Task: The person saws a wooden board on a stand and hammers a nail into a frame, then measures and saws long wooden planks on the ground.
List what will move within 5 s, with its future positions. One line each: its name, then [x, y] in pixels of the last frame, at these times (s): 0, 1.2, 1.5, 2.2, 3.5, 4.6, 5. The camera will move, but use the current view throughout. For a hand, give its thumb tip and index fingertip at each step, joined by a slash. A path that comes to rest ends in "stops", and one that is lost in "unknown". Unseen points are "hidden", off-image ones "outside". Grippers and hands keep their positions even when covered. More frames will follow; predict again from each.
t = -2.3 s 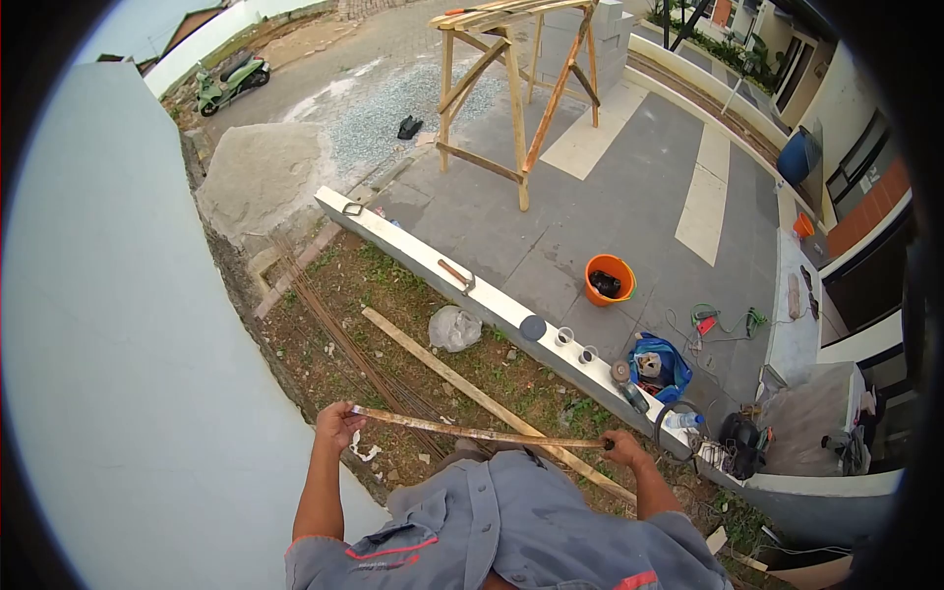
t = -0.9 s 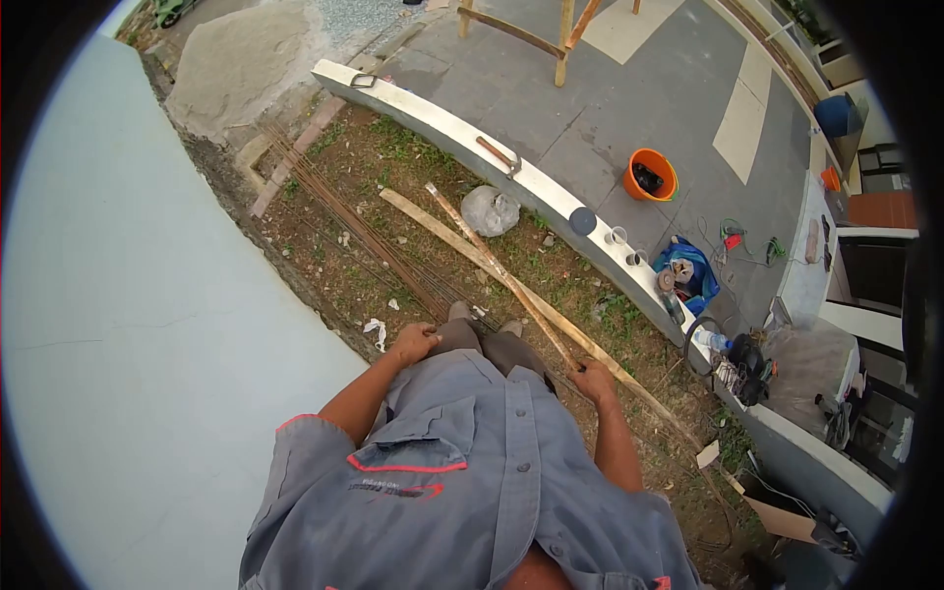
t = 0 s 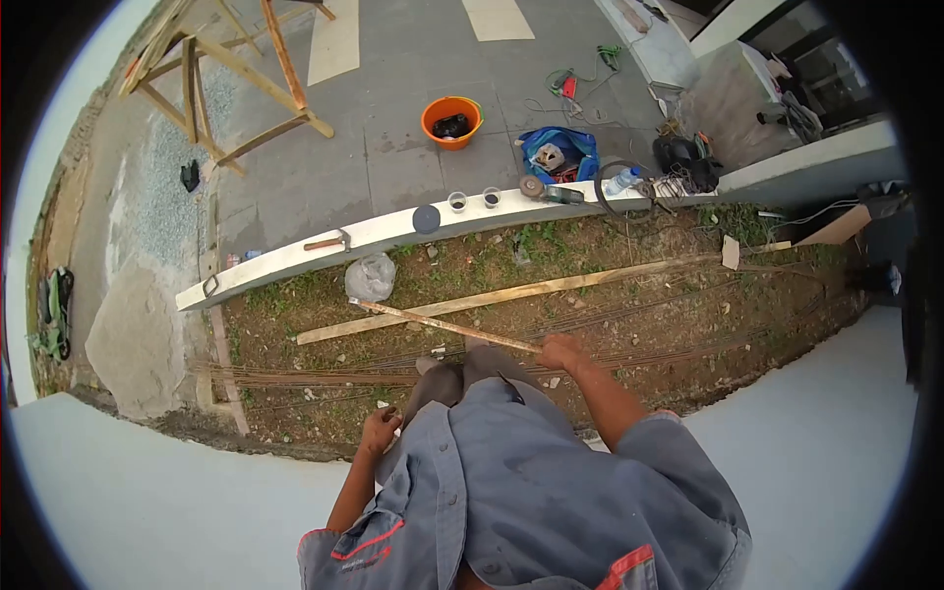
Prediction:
tape measure with rusty extended blade: [454, 327] [476, 325] [470, 318] [416, 335] [289, 267] [181, 176] [178, 149]
left hand: [401, 418]/[394, 409] [380, 380]/[377, 370] [393, 394]/[387, 385] [386, 429]/[381, 430] [327, 438]/[331, 435] [183, 368]/[190, 369] [204, 410]/[207, 410]
right hand: [541, 360]/[547, 353] [538, 383]/[545, 378] [539, 380]/[545, 373] [512, 356]/[521, 343] [372, 330]/[383, 326] [207, 185]/[221, 176] [199, 130]/[207, 120]

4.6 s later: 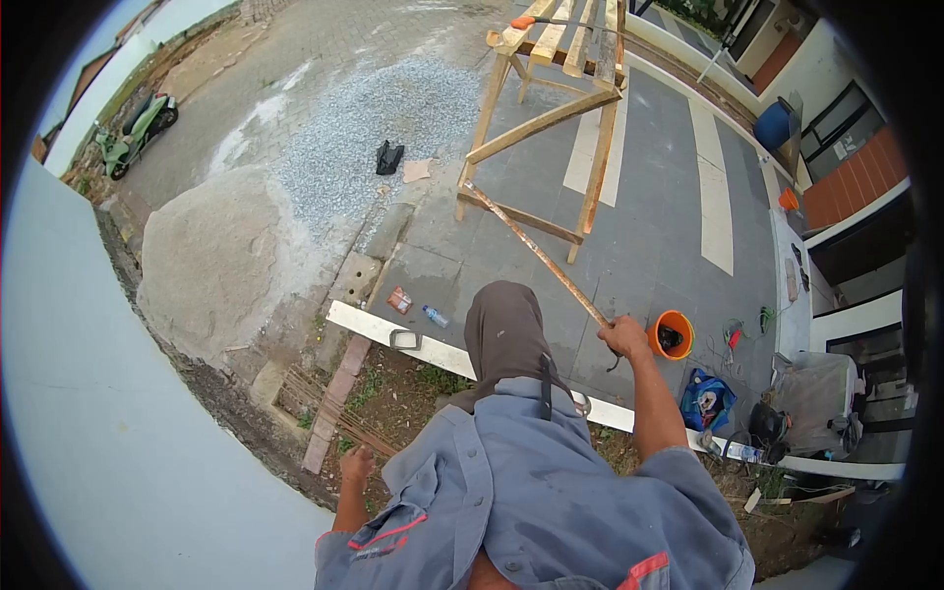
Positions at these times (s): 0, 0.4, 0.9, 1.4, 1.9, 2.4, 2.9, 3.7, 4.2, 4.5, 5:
tape measure with rusty extended blade: [546, 261] [530, 202] [532, 168] [544, 147] [562, 109] [614, 92] [619, 88] [570, 141] [510, 137] [443, 150] [410, 160]
left hand: [363, 443]/[365, 442] [354, 490]/[359, 492] [406, 357]/[398, 364] [418, 307]/[414, 313] [428, 302]/[427, 308] [428, 244]/[423, 247] [463, 221]/[457, 224] [512, 153]/[525, 163] [508, 140]/[522, 148] [465, 159]/[484, 163] [423, 174]/[440, 182]
right hand: [603, 335]/[612, 333] [591, 230]/[600, 226] [590, 182]/[595, 179] [599, 157]/[604, 154] [639, 106]/[635, 97] [651, 89]/[648, 87] [649, 86]/[648, 87] [639, 147]/[638, 148] [571, 157]/[568, 145] [574, 80]/[569, 67] [500, 24]/[512, 22]

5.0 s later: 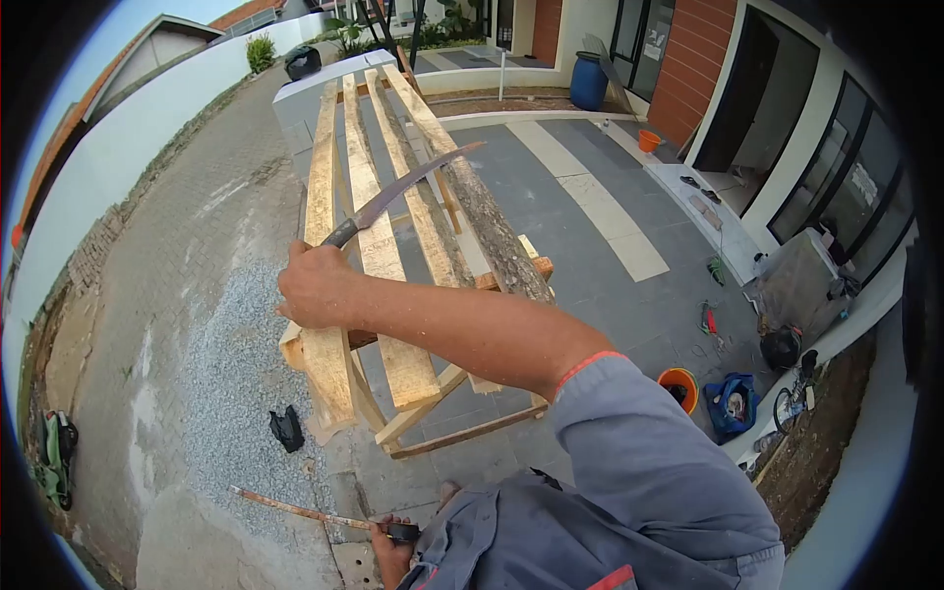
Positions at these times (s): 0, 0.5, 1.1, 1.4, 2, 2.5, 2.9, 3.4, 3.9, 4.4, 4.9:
tape measure with rusty extended blade: [336, 519] [334, 504] [374, 475] hidden hidden hidden hidden hidden [697, 497] [707, 550] outside
curved hand saw with orange handle: [372, 211] [387, 205] [708, 209] [706, 421] [693, 537] [676, 536] [673, 570] outside outside outside [669, 576]
left hand: [364, 524]/[388, 519] [361, 526]/[383, 535] [393, 458]/[401, 477] [426, 438]/[422, 458] [431, 432]/[419, 448] [412, 444]/[401, 458] [507, 424]/[487, 430] unknown
right hand: [288, 316]/[302, 284] [335, 306]/[323, 262] [771, 347]/[790, 307] [698, 487]/[700, 486] [667, 538]/[659, 546] [659, 528]/[650, 534] [655, 564]/[645, 567] outside outside outside outside/[656, 585]

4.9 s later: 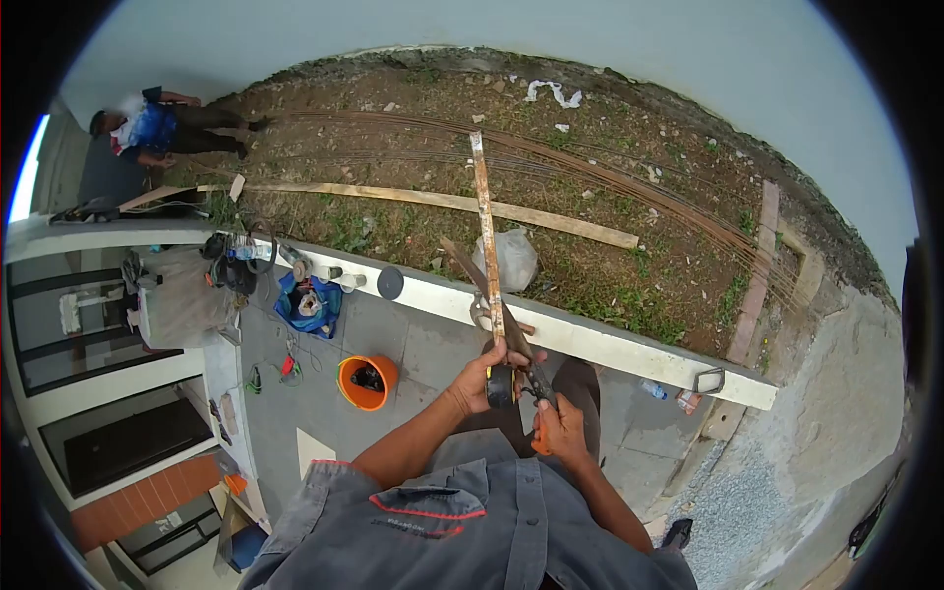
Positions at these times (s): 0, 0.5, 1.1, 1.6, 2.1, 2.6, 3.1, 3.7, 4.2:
tape measure with rusty extended blade: [491, 280] [415, 297] [429, 315] [418, 314] [421, 317] [420, 320] [415, 321] [414, 307] [441, 308]
curved hand saw with orange handle: [509, 332] [434, 336] [429, 351] [423, 344] [428, 350] [426, 352] [425, 353] [434, 366] [491, 400]
long wooden plank: [420, 198] [420, 198] [420, 198] [420, 198] [420, 198] [455, 202] [456, 196] [471, 208] [597, 236]
left hand: [497, 339]/[522, 363] [439, 347]/[463, 360] [446, 378]/[469, 394] [442, 373]/[464, 391] [445, 374]/[466, 391] [443, 377]/[465, 394] [437, 379]/[461, 394] [438, 379]/[463, 400] [462, 380]/[486, 405]
right hand: [541, 401]/[540, 415] [512, 366]/[514, 366] [597, 266]/[605, 256] [586, 245]/[591, 221] [595, 234]/[593, 223] [597, 233]/[593, 223] [595, 230]/[594, 214] [657, 268]/[652, 242] [738, 304]/[740, 276]

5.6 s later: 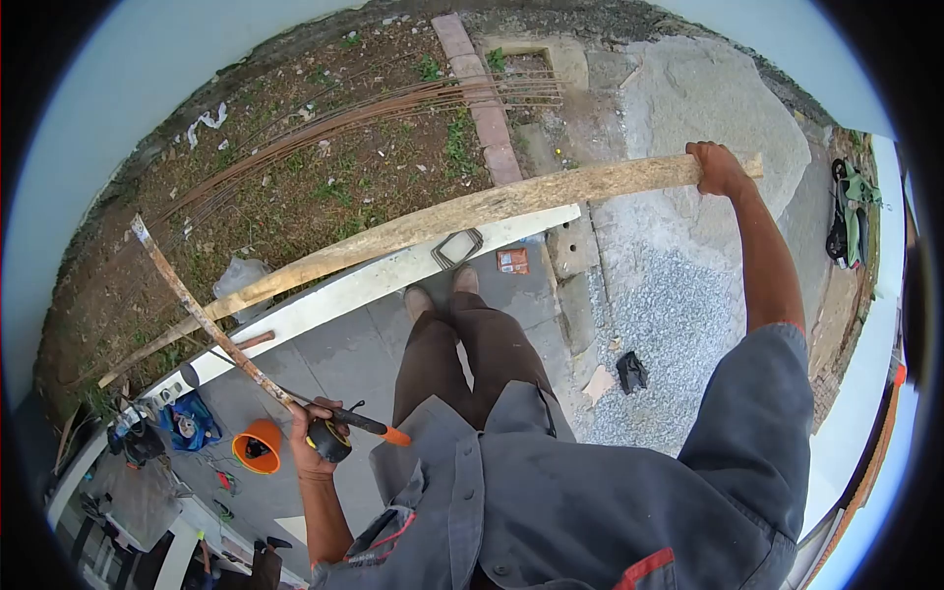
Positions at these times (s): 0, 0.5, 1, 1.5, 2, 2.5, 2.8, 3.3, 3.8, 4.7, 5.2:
tape measure with rusty extended blade: [229, 347] [297, 363] [399, 336] [436, 287] [435, 304] [492, 281] [507, 282] [511, 283] [501, 287] [497, 251] [586, 173]
curved hand saw with orange handle: [325, 410] [374, 409] [458, 383] [447, 344] [450, 360] [485, 334] [495, 327] [492, 324] [485, 328] [486, 308] [583, 205]
long wooden plank: [420, 226] [471, 245] [461, 244] [502, 234] [483, 257] [491, 243] [505, 237] [496, 230] [484, 223] [507, 171] [540, 148]
left hand: [288, 406]/[325, 418] [378, 421]/[419, 422] [462, 397]/[498, 402] [483, 375]/[509, 388] [480, 386]/[507, 398] [515, 368]/[532, 388] [525, 364]/[538, 384] [523, 367]/[535, 389] [519, 370]/[531, 392] [528, 350]/[541, 368] [610, 238]/[618, 262]
right hand: [706, 185]/[692, 160] [739, 210]/[731, 189] [705, 207]/[697, 191] [738, 200]/[731, 184] [742, 220]/[735, 203] [691, 221]/[684, 200] [694, 220]/[686, 195] [686, 214]/[680, 185] [678, 198]/[674, 175] [704, 142]/[701, 124] [690, 130]/[689, 113]

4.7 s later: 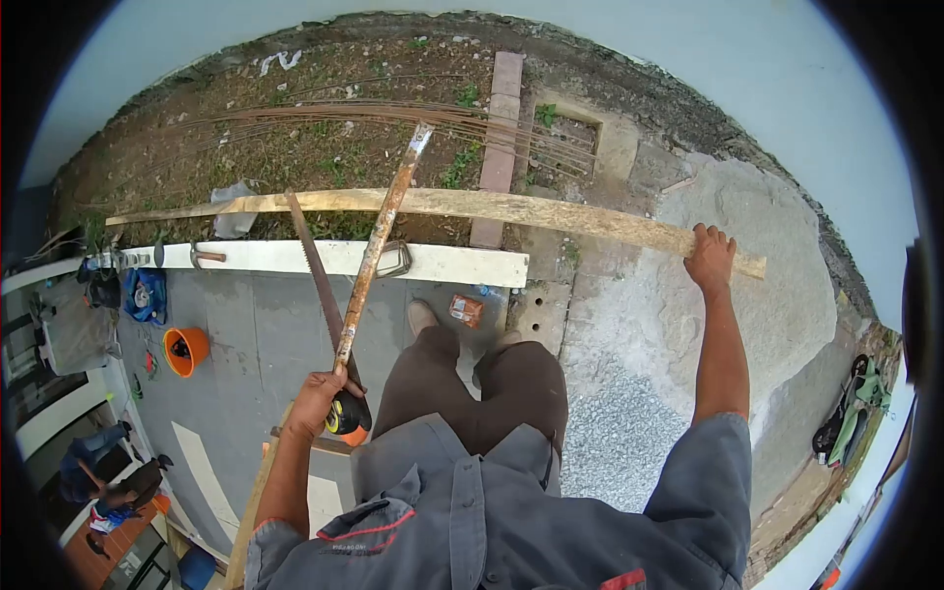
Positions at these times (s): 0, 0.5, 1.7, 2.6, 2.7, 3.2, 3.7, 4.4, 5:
tape measure with rusty extended blade: [369, 265] [524, 236] [644, 285] [621, 236] [619, 236] [601, 232] [591, 228] [586, 230] [583, 232]
curved hand saw with orange handle: [330, 310] [497, 265] [718, 281] [677, 333] [677, 333] [632, 272] [565, 234] [553, 231] [552, 230]
long wooden plank: [443, 204] [511, 205] [615, 212] [610, 209] [605, 208] [543, 198] [521, 194] [507, 195] [500, 196]
left hand: [346, 368]/[358, 395] [507, 311]/[510, 341] [613, 296]/[596, 313] [560, 222]/[546, 231] [557, 221]/[544, 230] [527, 218]/[505, 222] [515, 212]/[493, 197] [517, 217]/[495, 203] [516, 217]/[495, 208]
right hand: [694, 257]/[698, 235] [702, 251]/[708, 233] [681, 279]/[688, 286] [641, 353]/[641, 362] [640, 354]/[639, 362] [626, 314]/[638, 298] [565, 264]/[573, 244] [551, 255]/[560, 237] [551, 253]/[560, 236]

